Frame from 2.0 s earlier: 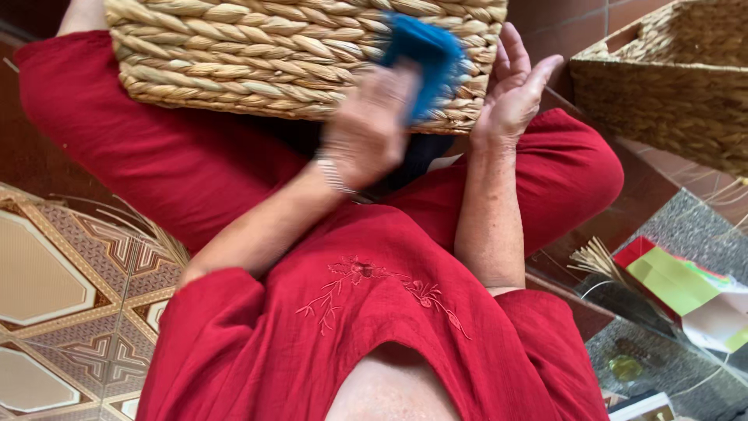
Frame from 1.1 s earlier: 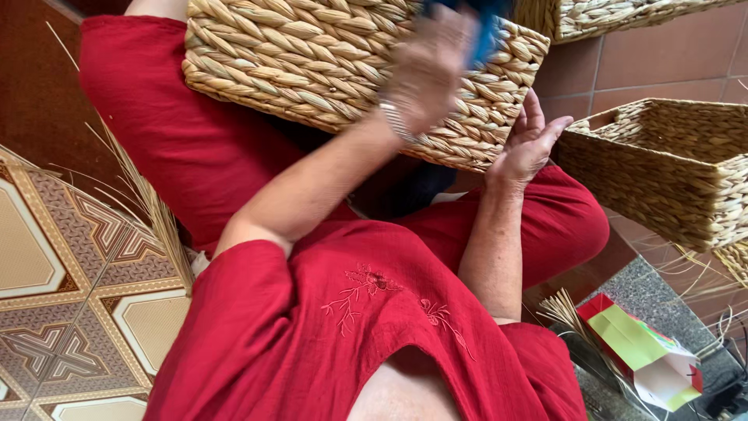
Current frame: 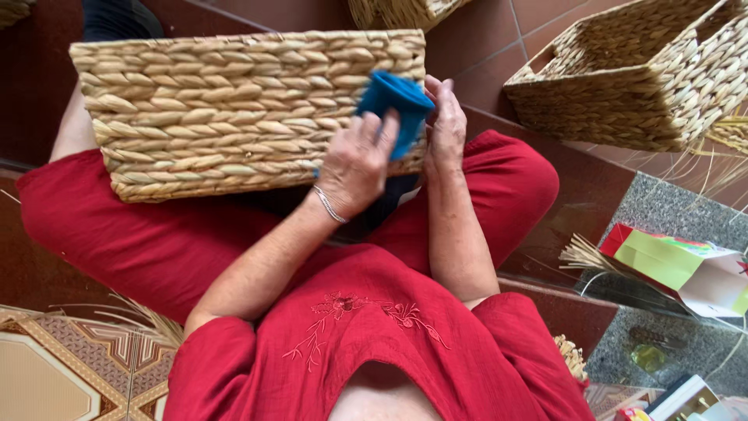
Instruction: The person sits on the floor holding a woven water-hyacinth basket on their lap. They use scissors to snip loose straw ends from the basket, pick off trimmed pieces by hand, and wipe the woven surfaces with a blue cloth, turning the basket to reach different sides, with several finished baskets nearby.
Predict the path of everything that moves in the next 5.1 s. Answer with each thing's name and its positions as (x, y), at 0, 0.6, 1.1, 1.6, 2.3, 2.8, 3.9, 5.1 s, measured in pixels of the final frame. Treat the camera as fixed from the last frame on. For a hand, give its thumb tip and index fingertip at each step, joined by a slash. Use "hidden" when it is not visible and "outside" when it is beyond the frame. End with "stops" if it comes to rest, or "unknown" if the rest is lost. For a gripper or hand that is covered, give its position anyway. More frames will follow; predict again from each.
woven water-hyacinth basket: (251, 111) (255, 121) (253, 113) (267, 106) (293, 100) (280, 87) (217, 47) (263, 89)
blue cloth: (394, 111) (99, 133) (408, 132) (108, 122) (273, 102) (118, 120) (177, 101) (322, 124)
left hand: (380, 152)/(387, 111) (128, 160)/(75, 131) (387, 168)/(406, 130) (134, 145)/(72, 119) (258, 157)/(244, 111) (108, 121)/(100, 105) (171, 149)/(149, 94) (304, 170)/(299, 130)

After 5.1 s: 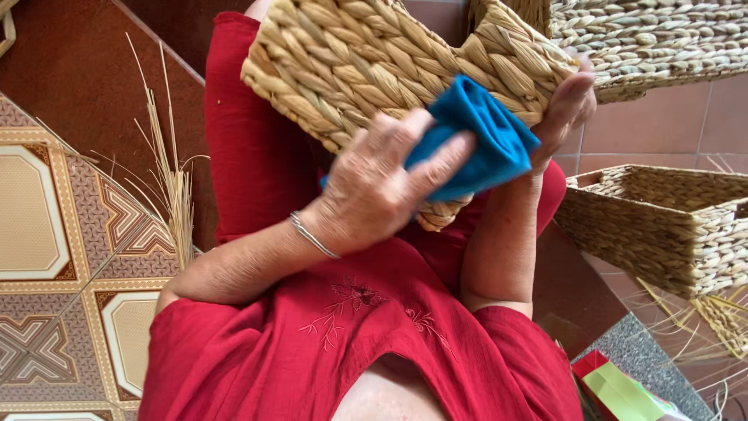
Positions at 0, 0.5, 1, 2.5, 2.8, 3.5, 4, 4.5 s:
woven water-hyacinth basket: (403, 94) (416, 100) (429, 117) (429, 114) (442, 134) (442, 122) (444, 121) (430, 109)
blue cloth: (473, 140) (424, 82) outside (506, 231) (305, 70) (494, 88) (422, 73) (291, 64)
left hand: (426, 169)/(460, 135) (394, 133)/(411, 81) outside (474, 255)/(513, 225) (315, 61)/(301, 7) (447, 118)/(464, 67) (396, 123)/(391, 64) (253, 43)/(279, 25)
right hand: (519, 89)/(581, 84) (595, 107)/(557, 77) (595, 140)/(538, 117) (615, 142)/(550, 102) (548, 140)/(604, 139) (617, 139)/(570, 104) (603, 143)/(614, 115) (576, 91)/(632, 62)

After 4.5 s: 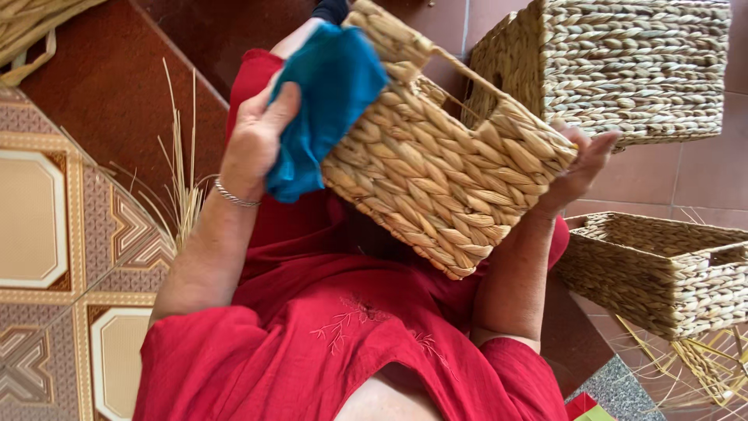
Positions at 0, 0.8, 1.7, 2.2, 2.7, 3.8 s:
woven water-hyacinth basket: (438, 152) (462, 88) (437, 59) (445, 91) (463, 118) (442, 131)
blue cloth: (321, 105) (356, 116) (540, 64) (547, 49) (400, 141) (469, 75)
left hand: (292, 86)/(314, 73) (324, 109)/(335, 79) (373, 6)/(393, 7) (391, 161)/(379, 127) (367, 62)/(364, 95) (358, 72)/(366, 100)
right hand: (564, 146)/(610, 126) (595, 84)/(601, 63) (531, 73)/(572, 31) (539, 81)/(583, 30) (375, 203)/(411, 140) (469, 94)/(490, 44)

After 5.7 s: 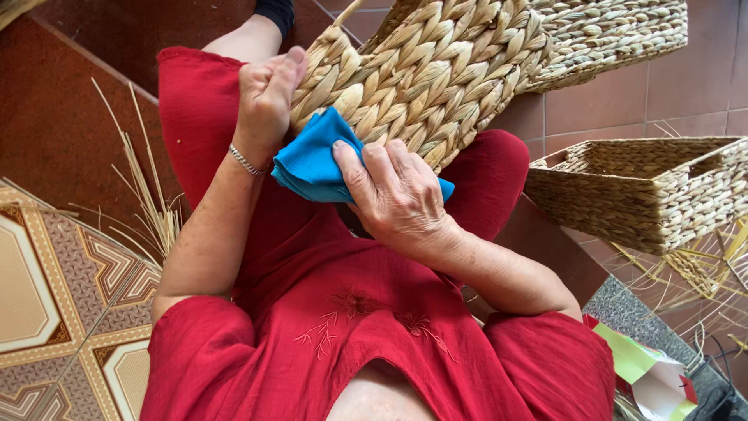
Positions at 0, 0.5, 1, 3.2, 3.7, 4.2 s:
woven water-hyacinth basket: (421, 82) (395, 108) (415, 87) (364, 108) (368, 94) (364, 92)
blue cloth: (325, 161) (345, 152) (366, 142) (439, 82) (358, 117) hidden
left hand: (293, 52)/(298, 89) (286, 99)/(309, 84) (300, 94)/(316, 64) unknown

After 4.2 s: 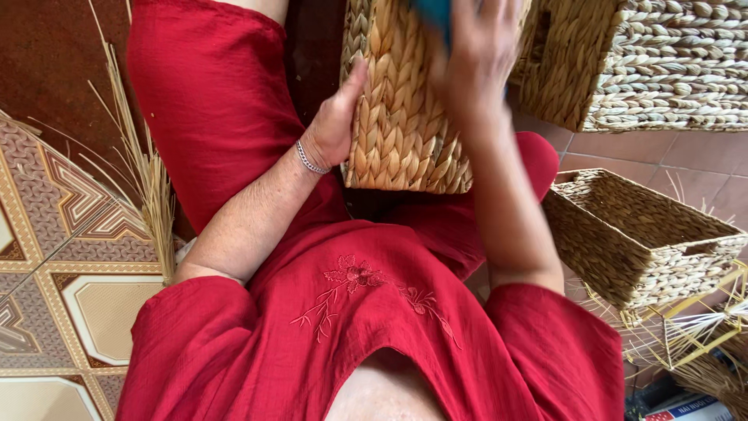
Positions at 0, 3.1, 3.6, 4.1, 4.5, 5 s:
woven water-hyacinth basket: (421, 82) (429, 78) (418, 95) (408, 110) (407, 100) (413, 99)
blue cloth: hidden (464, 100) (462, 96) (461, 92) (439, 174) (469, 68)
left hand: (358, 59)/(403, 64) outside unknown

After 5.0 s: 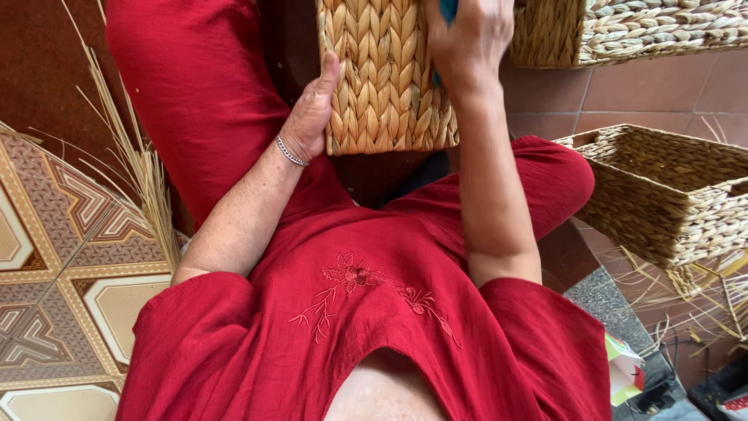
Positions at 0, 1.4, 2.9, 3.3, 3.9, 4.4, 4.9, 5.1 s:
woven water-hyacinth basket: (392, 58) (398, 59) (391, 82) (392, 82) (407, 72) (450, 98) (448, 69) (457, 59)
blue cloth: (446, 18) (391, 65) (439, 56) (440, 162) (511, 107) (604, 73) (614, 54) (611, 80)
left hand: (328, 53)/(368, 60) (340, 50)/(367, 66) (318, 51)/(369, 47) (322, 62)/(355, 52) (346, 77)/(348, 57) outside (313, 42)/(327, 39) (341, 61)/(342, 18)
right hand: outside (397, 89)/(414, 43) (444, 54)/(462, 33) (438, 179)/(455, 161) (514, 102)/(504, 99) (604, 60)/(632, 26) (581, 68)/(620, 36) (551, 102)/(611, 85)

